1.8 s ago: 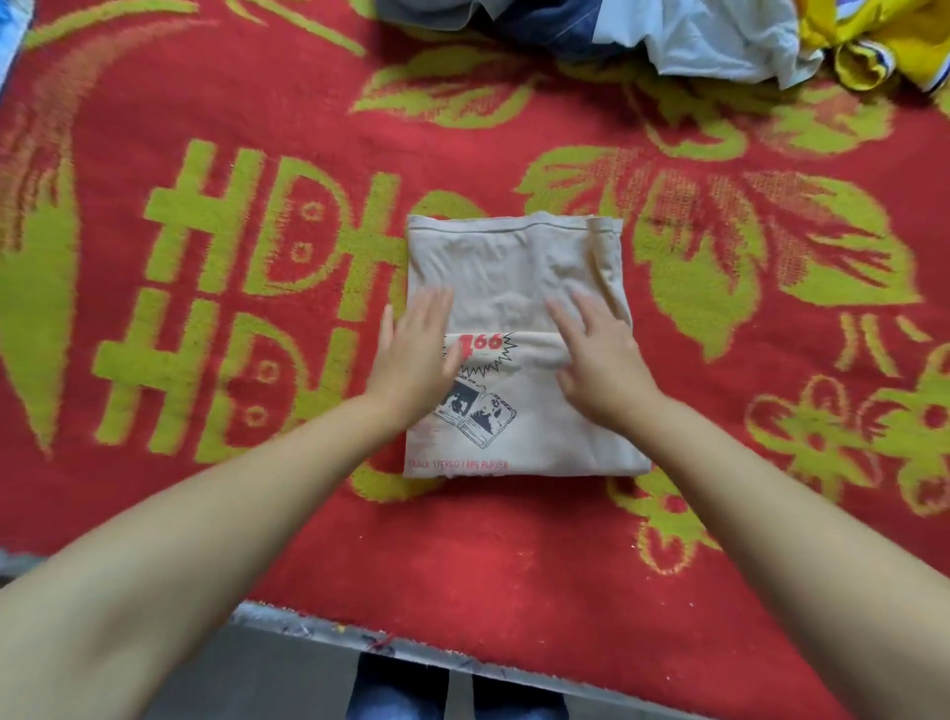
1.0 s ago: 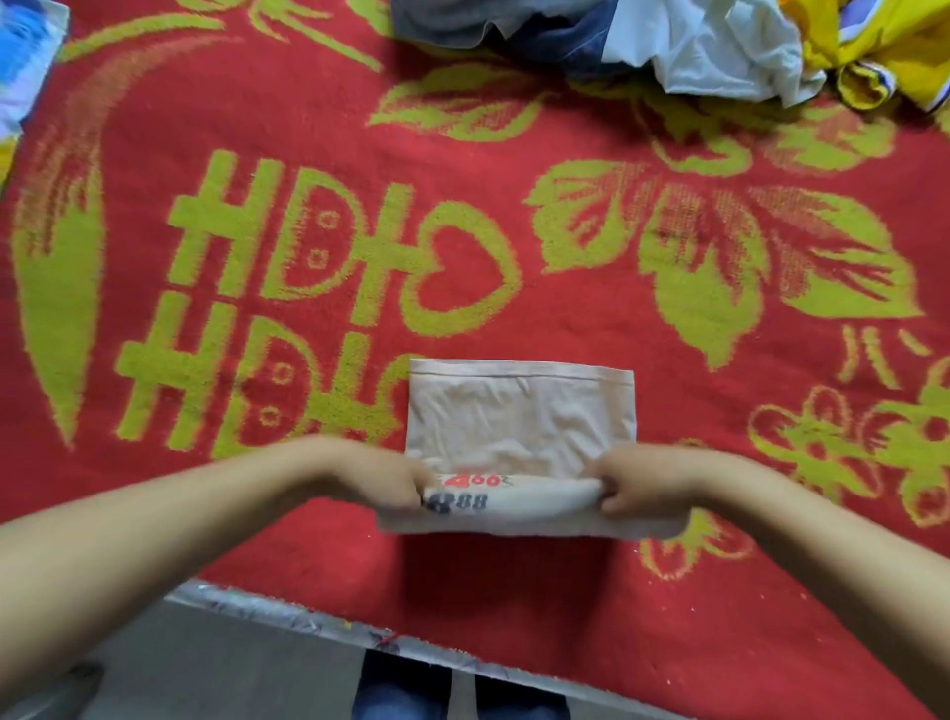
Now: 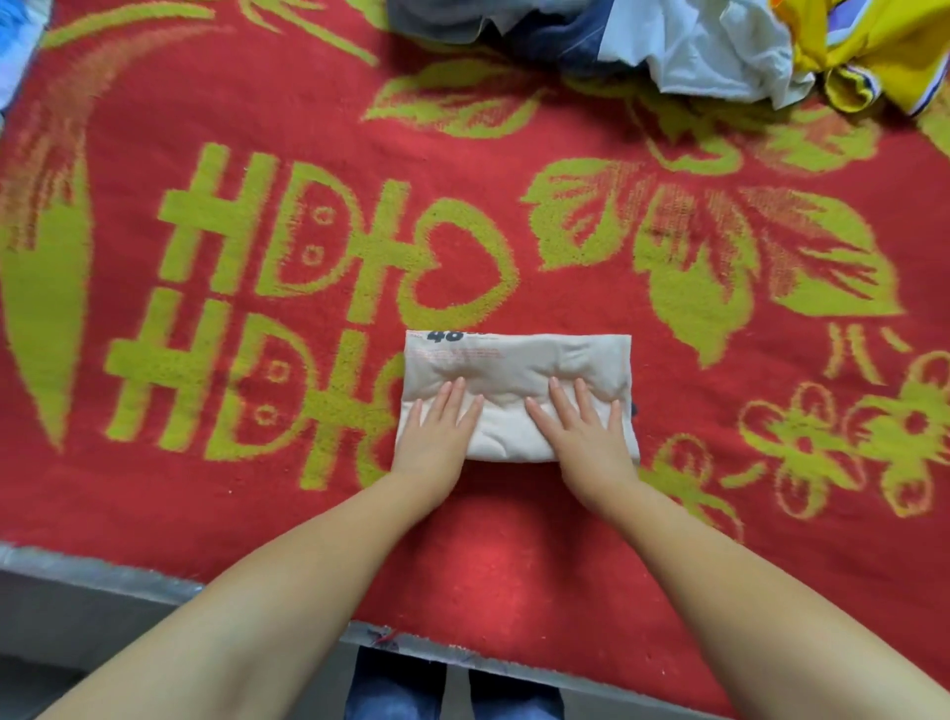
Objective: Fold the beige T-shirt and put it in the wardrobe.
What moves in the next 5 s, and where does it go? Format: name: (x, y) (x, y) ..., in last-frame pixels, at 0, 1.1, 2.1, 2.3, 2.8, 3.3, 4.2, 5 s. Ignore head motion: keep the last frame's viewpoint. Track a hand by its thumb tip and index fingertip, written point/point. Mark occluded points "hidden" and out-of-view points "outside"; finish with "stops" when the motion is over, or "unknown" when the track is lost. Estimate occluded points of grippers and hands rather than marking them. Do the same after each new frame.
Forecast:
beige printed T-shirt: (517, 398) hidden hidden hidden hidden hidden outside outside
left hand: (451, 433)/(476, 387) outside unknown

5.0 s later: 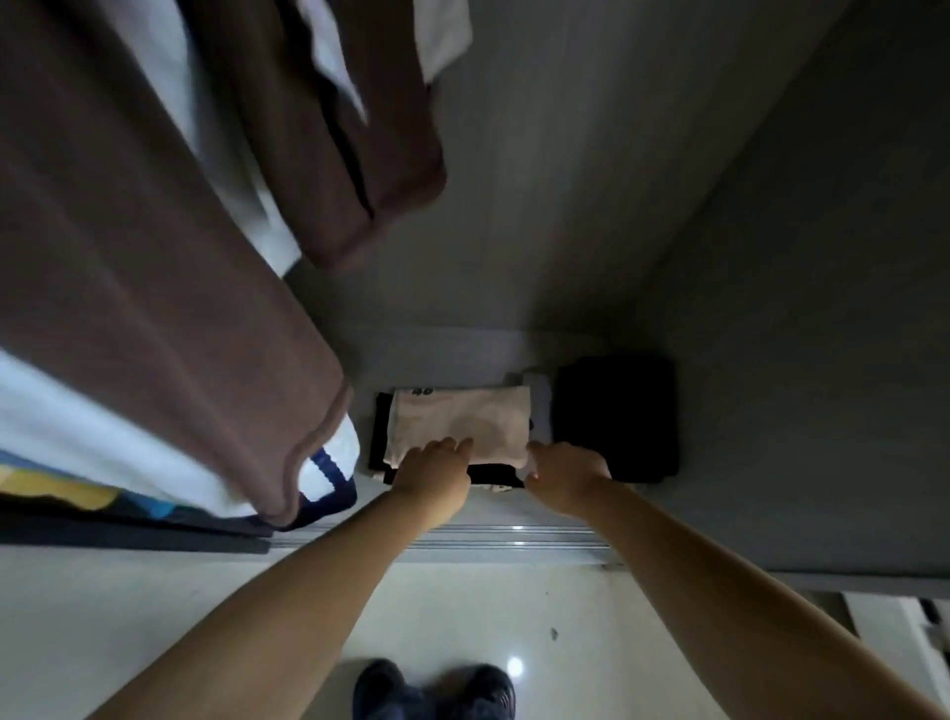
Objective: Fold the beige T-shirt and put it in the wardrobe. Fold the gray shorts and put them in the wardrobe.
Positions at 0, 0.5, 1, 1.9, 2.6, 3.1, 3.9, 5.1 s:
left hand: (460, 462)/(470, 428) (503, 351)/(484, 365) outside/(882, 240) unknown
right hand: (529, 467)/(531, 446) (628, 388)/(623, 371) outside unknown

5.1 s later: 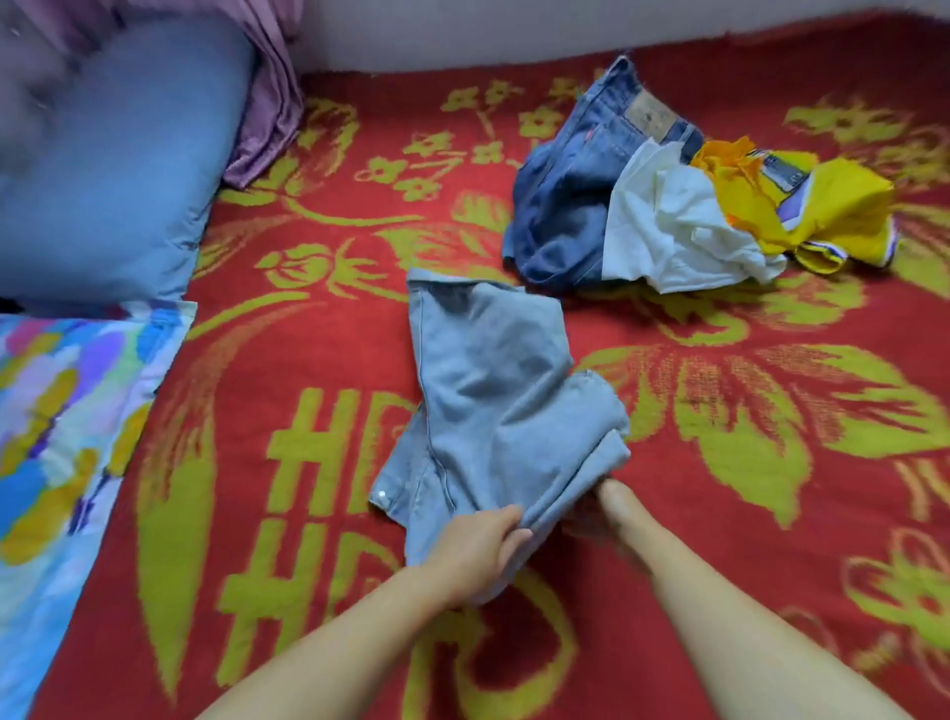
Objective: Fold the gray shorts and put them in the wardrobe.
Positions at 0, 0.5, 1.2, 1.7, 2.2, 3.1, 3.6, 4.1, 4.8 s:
gray denim garment: (497, 423) (559, 514) (726, 260) (739, 27) (180, 213) (321, 275) (9, 302) (178, 242) (599, 230)
left hand: (528, 528)/(510, 537) (606, 290)/(620, 400) unknown
right hand: (558, 455)/(549, 469) (699, 339)/(707, 414) unknown

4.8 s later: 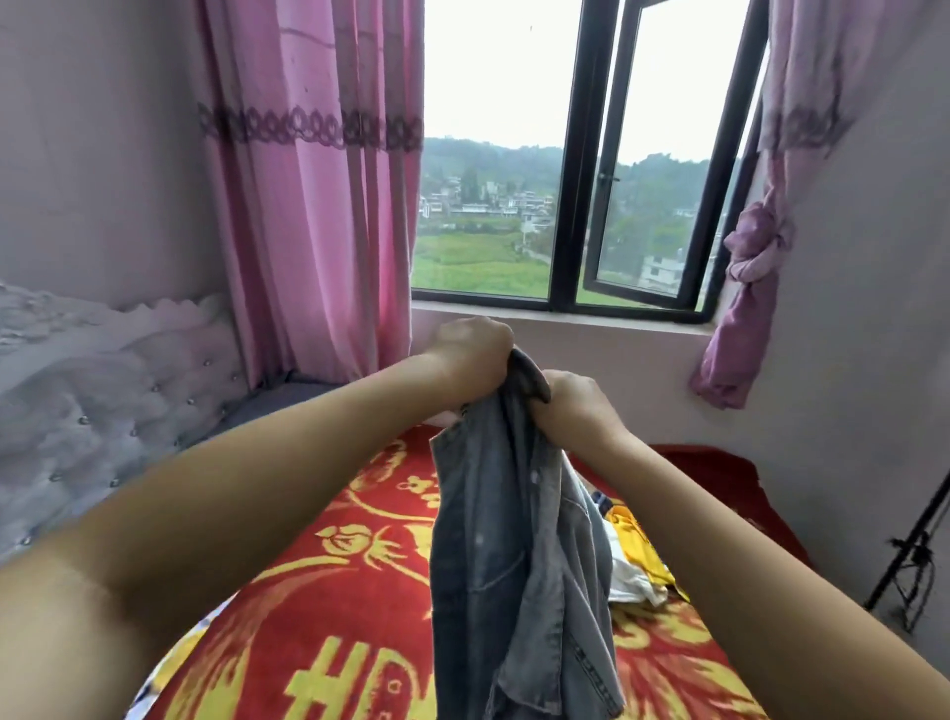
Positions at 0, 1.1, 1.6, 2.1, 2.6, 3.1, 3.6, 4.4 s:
gray denim garment: (520, 549) (483, 503) (466, 481) (433, 502) (424, 492) (460, 491) (461, 521) (439, 526)
left hand: (487, 345)/(492, 357) (394, 362)/(414, 354) (368, 303)/(359, 313) (353, 344)/(330, 360) (421, 307)/(428, 305) (424, 373)/(445, 349) (414, 390)/(423, 382) (417, 572)/(413, 563)
right hand: (536, 398)/(535, 408) (551, 344)/(542, 335) (564, 305)/(565, 315) (514, 319)/(526, 330) (389, 288)/(399, 330) (483, 364)/(442, 355) (576, 443)/(566, 448) (532, 567)/(503, 554)

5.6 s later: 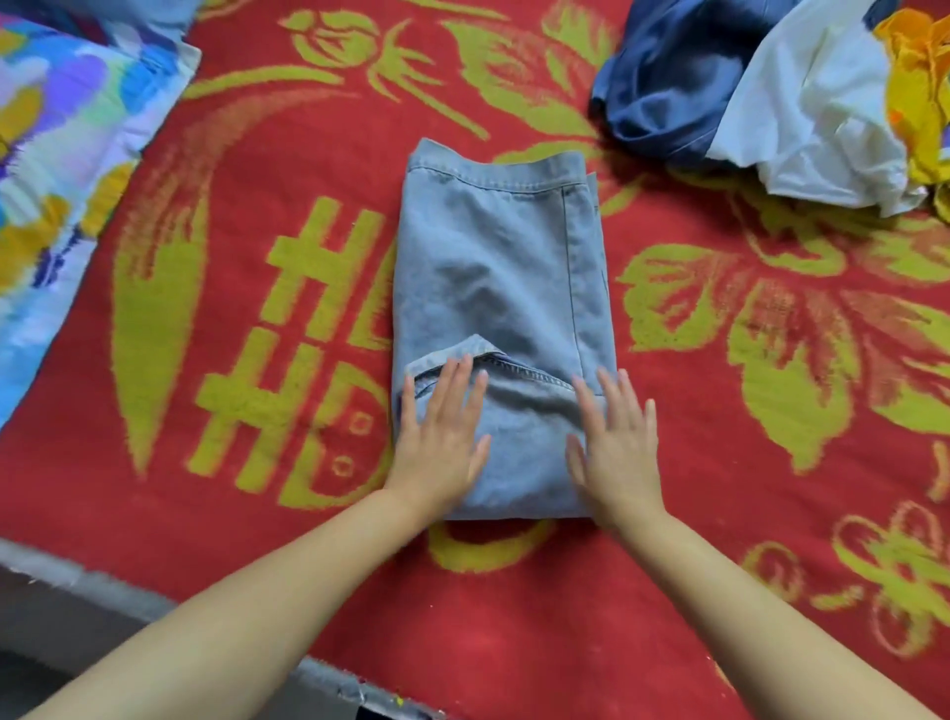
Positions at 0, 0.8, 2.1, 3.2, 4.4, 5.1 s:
gray denim garment: (505, 334) (502, 330) (492, 411) (484, 379) (378, 214) outside
left hand: (484, 435)/(473, 374) (420, 490)/(463, 435) (412, 438)/(412, 422) (435, 380)/(418, 341) (269, 267)/(338, 151) unknown
right hand: (575, 433)/(578, 379) (564, 514)/(526, 452) (581, 424)/(588, 408) (540, 379)/(543, 338) (516, 291)/(430, 168) unknown

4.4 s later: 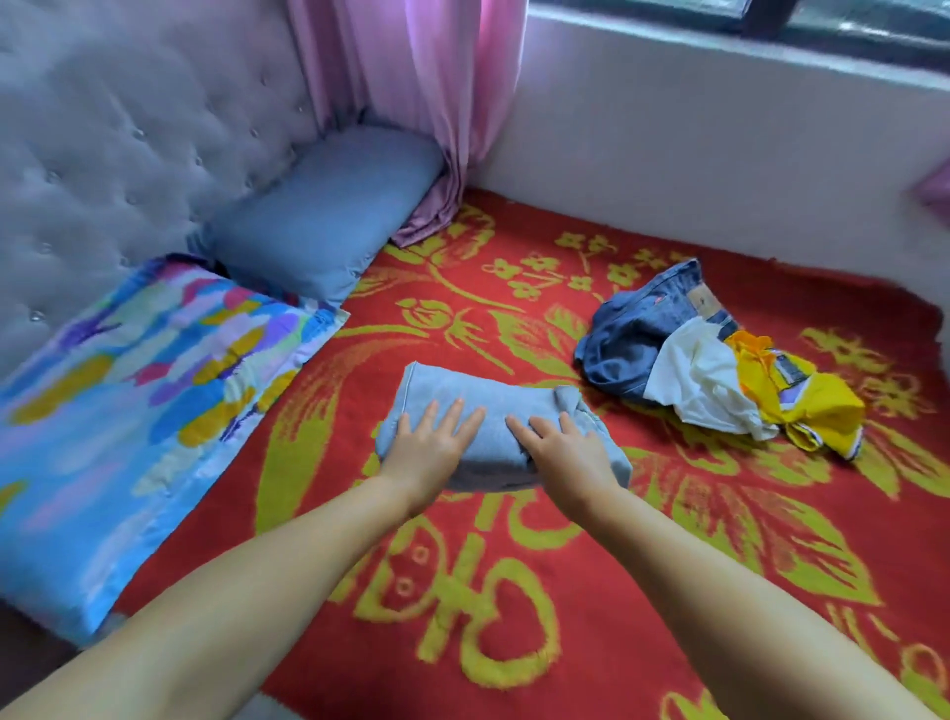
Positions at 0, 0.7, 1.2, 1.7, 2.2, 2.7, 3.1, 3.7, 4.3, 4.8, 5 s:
gray denim garment: (497, 428) outside hidden hidden hidden outside outside outside outside stops
left hand: (441, 442)/(477, 401) outside unknown
right hand: (544, 460)/(512, 410) outside unknown

